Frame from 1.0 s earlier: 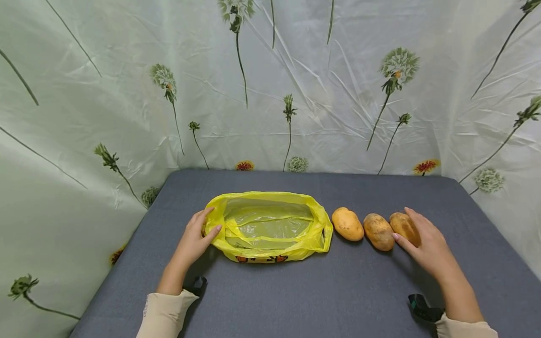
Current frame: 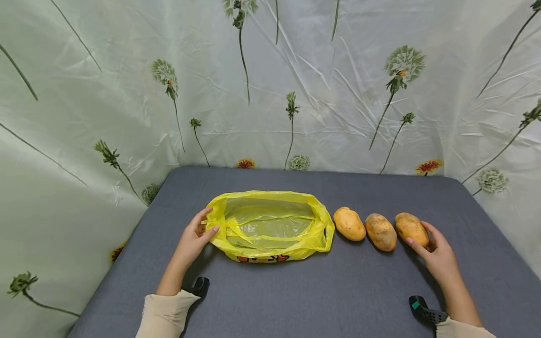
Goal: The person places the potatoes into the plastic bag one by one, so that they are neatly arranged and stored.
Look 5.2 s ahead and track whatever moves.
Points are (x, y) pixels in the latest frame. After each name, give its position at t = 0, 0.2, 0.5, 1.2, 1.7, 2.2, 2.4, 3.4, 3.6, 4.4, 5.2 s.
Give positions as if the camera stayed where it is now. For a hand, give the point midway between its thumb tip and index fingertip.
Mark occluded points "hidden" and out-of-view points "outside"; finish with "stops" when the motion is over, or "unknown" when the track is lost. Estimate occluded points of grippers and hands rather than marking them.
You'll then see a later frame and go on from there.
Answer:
yellow-brown potato: (412, 230) (411, 231) (413, 229) (406, 216) (372, 205) (322, 207) (310, 209) (257, 218) (252, 220) (243, 225) (243, 226)
right hand: (416, 231) (417, 232) (418, 231) (412, 219) (377, 210) (324, 210) (313, 211) (255, 220) (250, 222) (238, 225) (243, 219)

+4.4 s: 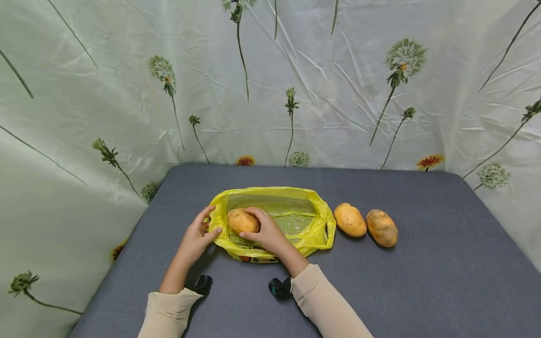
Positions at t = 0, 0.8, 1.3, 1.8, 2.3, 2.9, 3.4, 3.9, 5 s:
right hand: (238, 222) (243, 217) (254, 211) (274, 208) (295, 205) (325, 204) (348, 206) (368, 208) (384, 223)

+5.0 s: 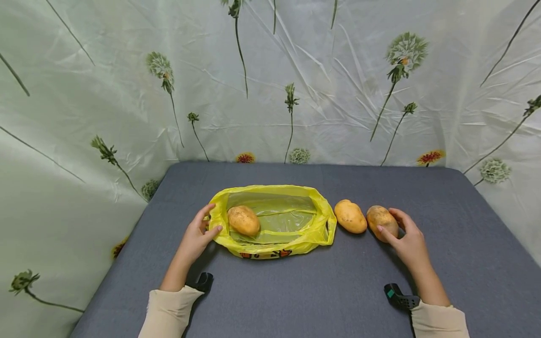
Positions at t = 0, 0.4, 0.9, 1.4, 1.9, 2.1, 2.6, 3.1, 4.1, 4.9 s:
potato with dark patches: (382, 223) (383, 224) (384, 222) (385, 219) (380, 214) (375, 214) (364, 213) (347, 211) (308, 209) (286, 212)
right hand: (384, 219) (384, 221) (388, 220) (389, 218) (385, 214) (380, 214) (370, 213) (350, 210) (309, 208) (285, 209)

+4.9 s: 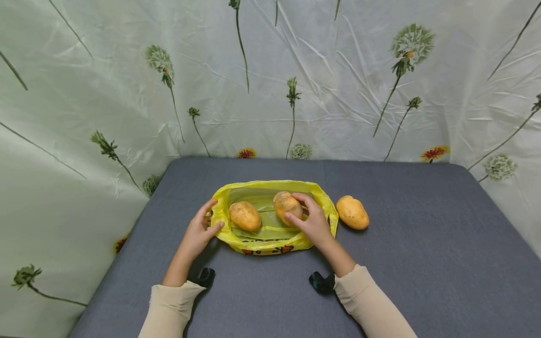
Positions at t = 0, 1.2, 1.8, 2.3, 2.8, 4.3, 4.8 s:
potato with dark patches: (287, 208) (269, 214) stops
right hand: (286, 206) (268, 209) (268, 208) (271, 205) (276, 203) (333, 201) (348, 201)

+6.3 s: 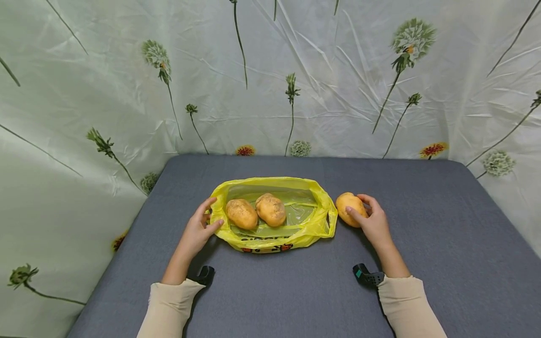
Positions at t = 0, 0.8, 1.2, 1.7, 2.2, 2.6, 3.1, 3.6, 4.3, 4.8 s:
smooth golden potato: (351, 208) (352, 201) (349, 200) (340, 200) (324, 200) (308, 199) (298, 199) (297, 203) stops
right hand: (352, 202) (355, 197) (353, 195) (342, 196) (325, 197) (308, 195) (295, 194) (294, 197) (297, 199) (308, 195)

